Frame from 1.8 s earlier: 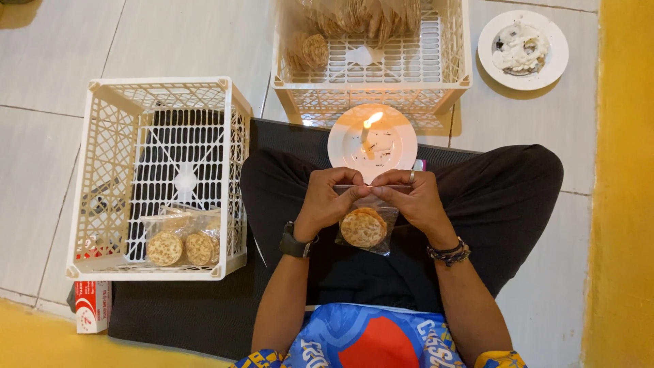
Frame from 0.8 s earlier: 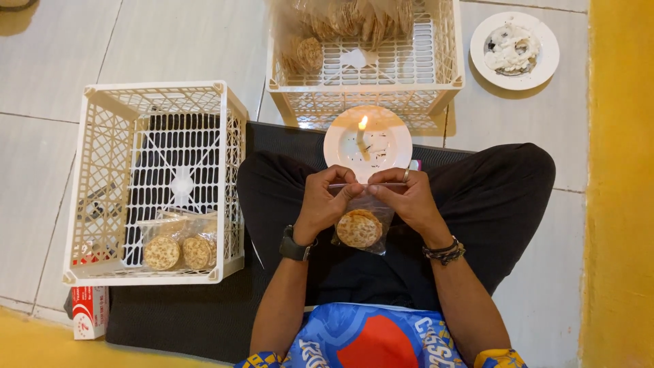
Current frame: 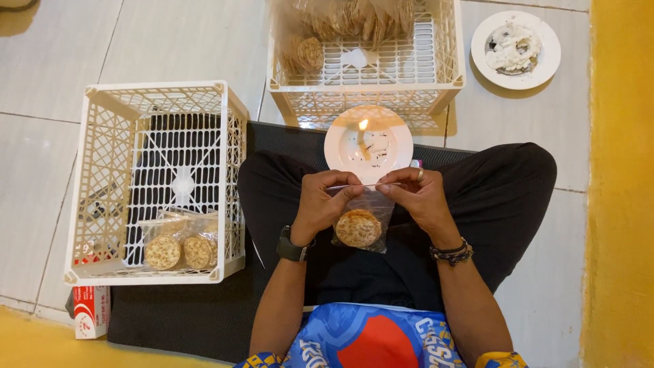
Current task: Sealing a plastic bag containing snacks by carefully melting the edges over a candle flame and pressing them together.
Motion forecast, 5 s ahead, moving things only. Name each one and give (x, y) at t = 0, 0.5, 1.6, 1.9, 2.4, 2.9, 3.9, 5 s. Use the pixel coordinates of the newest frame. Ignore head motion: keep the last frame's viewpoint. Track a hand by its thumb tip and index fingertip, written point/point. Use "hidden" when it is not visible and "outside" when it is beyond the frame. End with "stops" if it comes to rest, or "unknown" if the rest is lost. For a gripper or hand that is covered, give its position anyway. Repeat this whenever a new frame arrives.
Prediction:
right hand: (380, 188)/(385, 181) (366, 190)/(371, 181) (372, 197)/(377, 173) (378, 191)/(383, 182) (410, 176)/(415, 170) (374, 189)/(375, 183) stops

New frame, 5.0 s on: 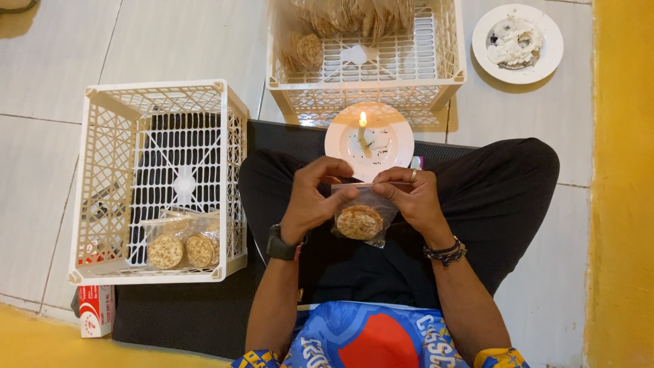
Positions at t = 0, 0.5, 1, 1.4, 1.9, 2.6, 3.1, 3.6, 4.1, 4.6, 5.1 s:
left hand: (363, 191)/(351, 172) (368, 186)/(366, 183) (368, 184)/(367, 184) (370, 184)/(367, 183) (365, 182)/(367, 182) (364, 183)/(365, 182) (361, 185)/(363, 186) (361, 188)/(360, 181) (347, 186)/(349, 181) (341, 184)/(343, 186) (351, 186)/(344, 172)
right hand: (375, 188)/(379, 185) (377, 189)/(382, 183) (383, 183)/(387, 170) (390, 183)/(391, 175) (398, 180)/(397, 172) (370, 186)/(374, 179) (396, 182)/(387, 180) (380, 186)/(378, 180) (383, 182)/(384, 181) (382, 181)/(385, 182) (378, 184)/(380, 175)

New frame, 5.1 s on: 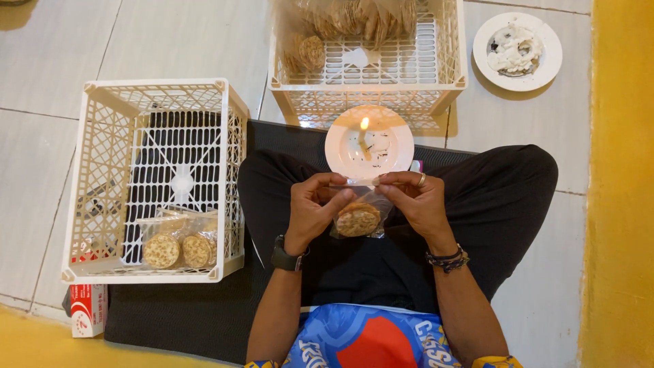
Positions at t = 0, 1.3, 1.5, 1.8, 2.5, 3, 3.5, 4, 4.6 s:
left hand: (353, 191)/(347, 177) (361, 189)/(361, 183) (361, 188)/(360, 182) (358, 189)/(359, 180) (363, 191)/(361, 179) (358, 190)/(352, 183) (363, 200)/(350, 178) (367, 195)/(362, 192) (364, 192)/(358, 189)
right hand: (380, 189)/(382, 180) (366, 192)/(370, 183) (367, 193)/(370, 182) (367, 192)/(370, 184) (365, 194)/(369, 185) (369, 194)/(374, 189) (371, 194)/(375, 188) (375, 195)/(378, 187) (393, 191)/(397, 184)

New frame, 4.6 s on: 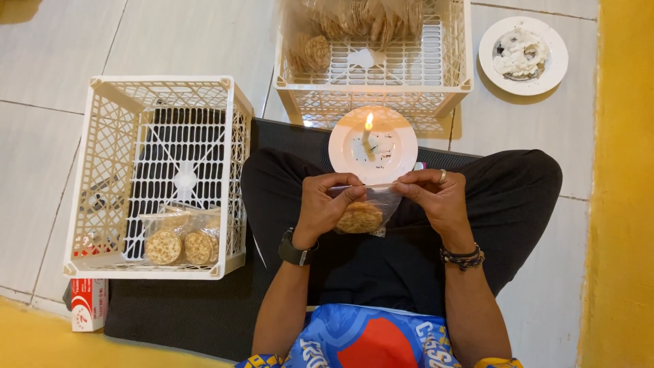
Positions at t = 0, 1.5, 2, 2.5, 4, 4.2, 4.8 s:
clear plastic bag of round crackers: (363, 212) (363, 211) (365, 203) (372, 210) (384, 205) (380, 211) (385, 205)
left hand: (368, 191)/(363, 188) (368, 192)/(364, 189) (366, 186)/(362, 185) (370, 184)/(367, 182) (384, 189)/(381, 185) (382, 190)/(379, 186) (387, 186)/(384, 184)
right hand: (398, 190)/(401, 183) (372, 193)/(377, 187) (387, 185)/(393, 179) (384, 193)/(385, 181) (401, 191)/(408, 166) (386, 194)/(389, 184) (402, 186)/(409, 182)

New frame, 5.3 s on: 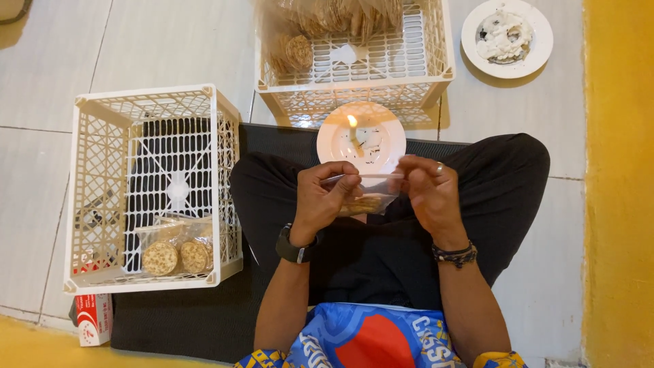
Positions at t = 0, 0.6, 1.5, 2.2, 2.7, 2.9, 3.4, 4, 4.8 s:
clear plastic bag of round crackers: (368, 198) (367, 205) (363, 199) (365, 199) (366, 201) (370, 199) (372, 201) (377, 204) (356, 191)
left hand: (363, 177)/(360, 175) (357, 183)/(356, 180) (348, 182)/(348, 185) (358, 181)/(349, 171) (365, 184)/(360, 178) (375, 196)/(363, 179) (373, 188)/(364, 187) (373, 184)/(370, 184) (354, 170)/(352, 170)
right hand: (413, 176)/(403, 161) (378, 184)/(377, 174) (388, 180)/(390, 176) (384, 182)/(387, 170) (370, 191)/(378, 179) (369, 194)/(377, 186) (375, 190)/(382, 184) (379, 189)/(383, 183) (373, 163)/(374, 156)

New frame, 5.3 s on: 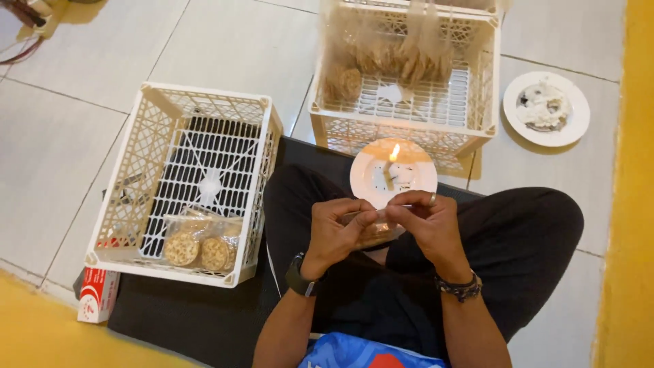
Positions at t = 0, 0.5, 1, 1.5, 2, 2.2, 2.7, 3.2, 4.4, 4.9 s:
clear plastic bag of round crackers: (379, 229) (378, 228) (390, 239) (399, 242) (392, 250) (392, 237) (379, 220) (377, 236) (392, 251) (390, 248)
left hand: (380, 213)/(376, 219) (374, 215)/(370, 226) (395, 218)/(391, 224) (399, 233)/(398, 226) (395, 238)/(390, 236) (390, 222)/(383, 222) (366, 205)/(353, 205) (384, 221)/(375, 214) (397, 237)/(389, 230) (394, 233)/(387, 227)
right hand: (389, 209)/(392, 206) (404, 197)/(401, 201) (412, 208)/(404, 212) (430, 211)/(419, 211) (407, 227)/(402, 224) (419, 210)/(411, 215) (416, 191)/(410, 189) (392, 212)/(390, 212) (403, 225)/(403, 223) (397, 227)/(398, 219)

